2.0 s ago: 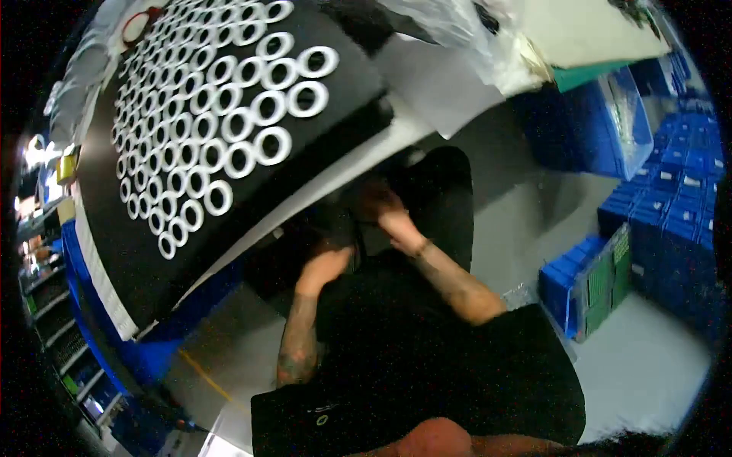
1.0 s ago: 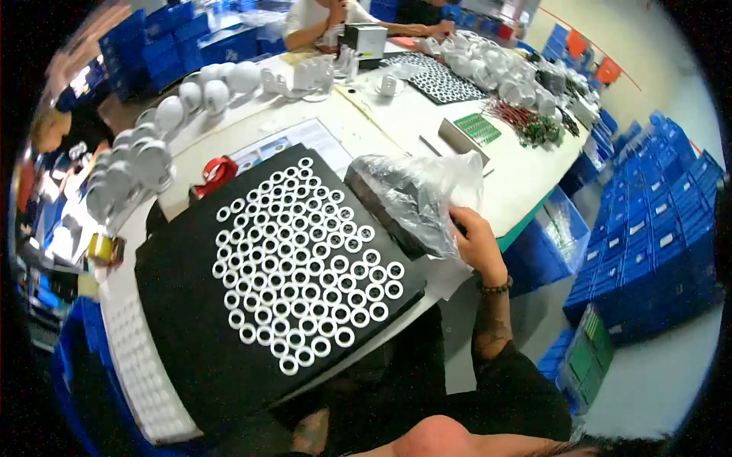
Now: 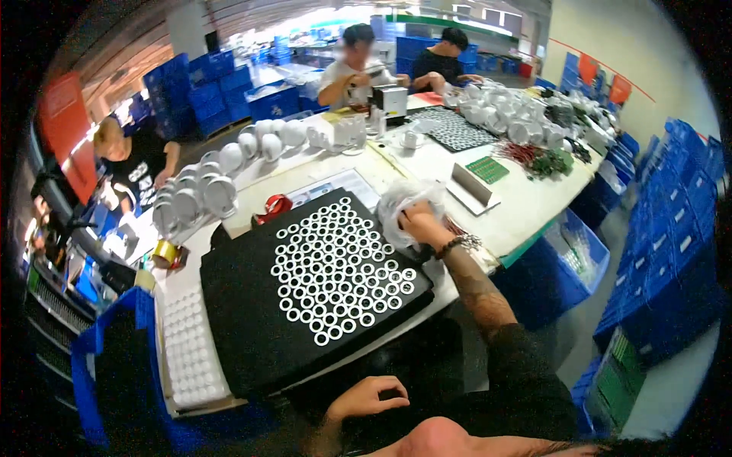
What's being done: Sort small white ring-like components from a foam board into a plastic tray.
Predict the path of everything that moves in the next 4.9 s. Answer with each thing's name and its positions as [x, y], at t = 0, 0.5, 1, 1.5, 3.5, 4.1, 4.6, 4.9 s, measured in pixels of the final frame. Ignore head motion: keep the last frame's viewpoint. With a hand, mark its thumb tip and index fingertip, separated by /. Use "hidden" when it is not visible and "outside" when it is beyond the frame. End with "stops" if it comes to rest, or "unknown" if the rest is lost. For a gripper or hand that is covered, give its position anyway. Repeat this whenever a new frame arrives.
clear plastic bag of black discs: [409, 215] [413, 216] [397, 216] [404, 226] [406, 235] stops
white plastic ring: hidden hidden hidden hidden hidden [228, 316] [325, 348] [329, 351]
small black disc: hidden hidden hidden hidden [331, 360] [342, 340] [324, 347] [322, 352]
left hand: [410, 401]/[411, 394] [390, 396]/[394, 386] [401, 399]/[404, 383] [304, 374]/[301, 375] [199, 319]/[197, 322] [221, 318]/[221, 321] [314, 342]/[311, 337] [312, 347]/[307, 343]
right hand: [405, 217]/[409, 212] [466, 240]/[465, 230] [389, 224]/[390, 208] [416, 226]/[408, 215] [343, 360]/[338, 353] [345, 344]/[344, 337] [334, 345]/[330, 336] [332, 347]/[329, 341]

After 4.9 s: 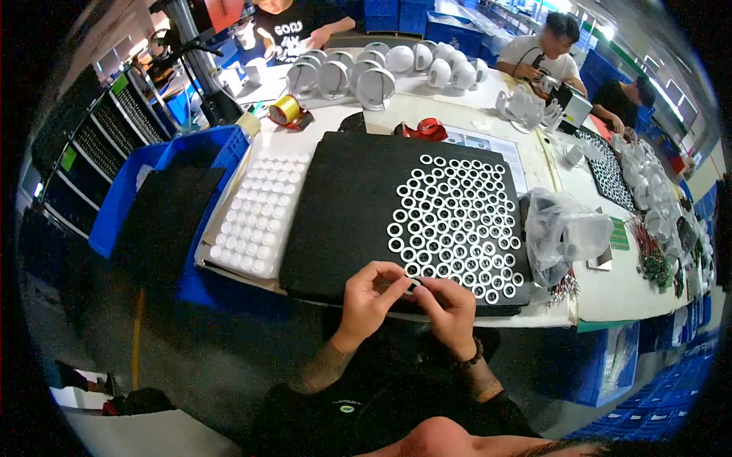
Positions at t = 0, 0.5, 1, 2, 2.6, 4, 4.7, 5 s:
white plastic ring: [412, 286] [404, 290] [409, 285] [379, 257] stops
white plastic ring: hidden hidden hidden hidden hidden hidden [305, 242] [409, 288]
small black disc: hidden hidden hidden hidden [589, 257] [419, 318] [431, 290] [417, 286]
left hand: [409, 276]/[407, 267] [405, 280]/[408, 271] [410, 281]/[414, 272] [359, 241]/[358, 236] [276, 208]/[276, 204] [275, 204]/[271, 205] [297, 236]/[303, 233] [408, 277]/[414, 269]
right hand: [426, 289]/[426, 280] [424, 288]/[420, 279] [428, 284]/[428, 276] [559, 256]/[562, 242] [594, 258]/[594, 256] [431, 317]/[428, 311] [443, 296]/[442, 282] [428, 293]/[431, 281]

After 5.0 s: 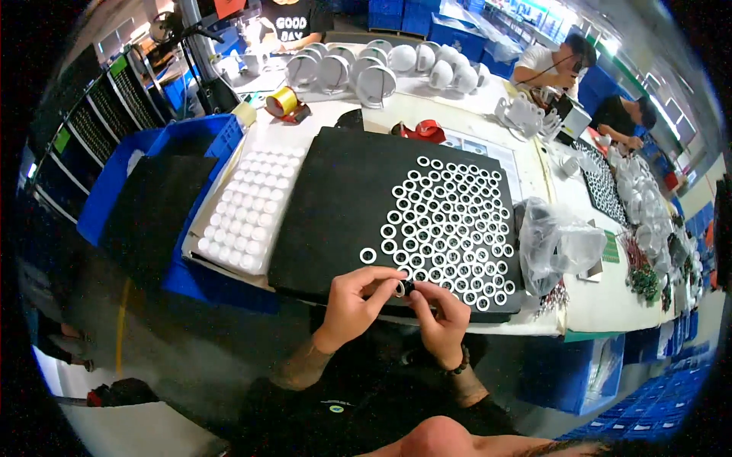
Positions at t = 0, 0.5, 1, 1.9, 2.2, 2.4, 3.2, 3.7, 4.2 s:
white plastic ring: [399, 288] [399, 289] [361, 247] [365, 238] stops
small black disc: [407, 287] [399, 289] [362, 247] hidden hidden hidden hidden hidden hidden
small black disc: hidden hidden hidden hidden hidden hidden [383, 342] [390, 327] [403, 297]
left hand: [399, 277]/[405, 269] [396, 279]/[400, 272] [366, 240]/[365, 235] [268, 202]/[265, 196] [277, 183]/[274, 179] [281, 179]/[278, 178] [279, 177]/[274, 179] [256, 186]/[255, 187] [399, 295]/[394, 287]
right hand: [418, 294]/[422, 282] [413, 289]/[412, 277] [488, 274]/[492, 263] [557, 262]/[560, 245] [561, 257]/[564, 249] [574, 268]/[580, 263] [392, 354]/[391, 347] [398, 332]/[404, 323] [410, 307]/[413, 294]

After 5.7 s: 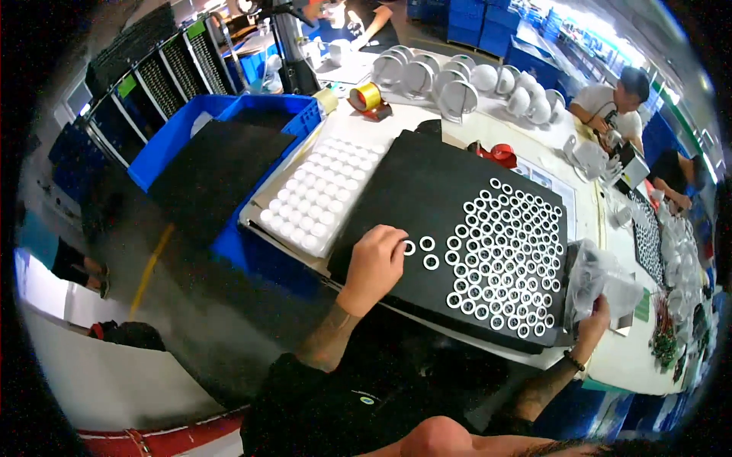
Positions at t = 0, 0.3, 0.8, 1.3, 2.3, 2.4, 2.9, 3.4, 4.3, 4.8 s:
white plastic ring: hidden hidden hidden hidden hidden [337, 175] [445, 301] [450, 304] [396, 255] [400, 254]
small black disc: hidden hidden hidden hidden hidden [433, 334] [450, 303] [452, 304] hidden hidden
left hand: [407, 245]/[407, 238] [430, 275]/[425, 257] [351, 176]/[350, 170] [368, 159]/[363, 157] [356, 156]/[352, 159] [348, 162]/[346, 164] [447, 296]/[450, 291] [451, 299]/[455, 291] [395, 249]/[399, 242] [298, 187]/[298, 184]
right hand: [598, 301]/[604, 290] [585, 299]/[591, 283] [599, 317]/[603, 314] [434, 354]/[440, 343] [435, 349]/[439, 337] [438, 343]/[442, 330] [453, 315]/[463, 301] [460, 311]/[464, 296] [607, 300]/[613, 292] [581, 294]/[584, 283]

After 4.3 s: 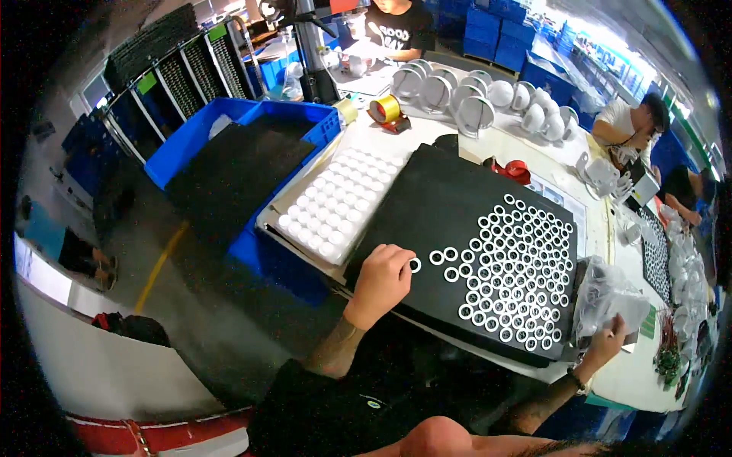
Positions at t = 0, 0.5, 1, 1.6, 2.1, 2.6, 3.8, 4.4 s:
white plastic ring: hidden hidden hidden hidden hidden [330, 212] [443, 293] [449, 288]
small black disc: hidden hidden [605, 351] [482, 341] [477, 340] [469, 333] hidden hidden
left hand: [414, 259]/[418, 253] [321, 194]/[321, 190] [320, 188]/[317, 184] [318, 191]/[315, 189] [317, 191]/[315, 187] [331, 214]/[332, 213] [449, 289]/[451, 286] [445, 308]/[445, 285]
right hand: [617, 318]/[623, 310] [591, 312]/[596, 300] [605, 356]/[612, 349] [484, 354]/[492, 340] [481, 351]/[486, 338] [472, 341]/[478, 329] [512, 320]/[520, 312] [605, 322]/[613, 306]

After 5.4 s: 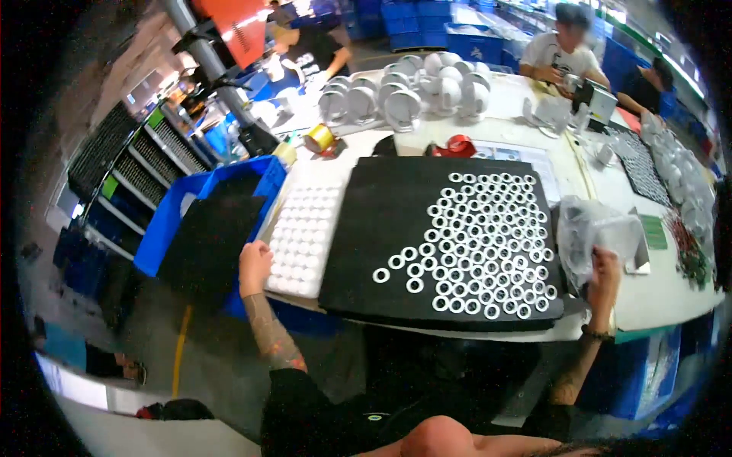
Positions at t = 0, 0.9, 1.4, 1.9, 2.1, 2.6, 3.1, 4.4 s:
white plastic ring: hidden hidden [254, 257] [454, 315] [451, 316] [438, 317] [391, 294] [394, 291]
small black disc: hidden [488, 307] [486, 302] [458, 315] [451, 316] [438, 316] hidden hidden
left hand: [272, 253]/[268, 251] [269, 251]/[267, 251] [270, 259]/[267, 257] [451, 310]/[449, 308] [448, 311]/[445, 306] [433, 309]/[436, 300] [386, 288]/[383, 281] [281, 231]/[276, 227]
right hand: [596, 256]/[596, 243] [492, 318]/[498, 305] [497, 309]/[500, 300] [467, 319]/[473, 307] [462, 321]/[468, 307] [453, 316]/[455, 306] [602, 247]/[604, 232] [475, 346]/[480, 339]

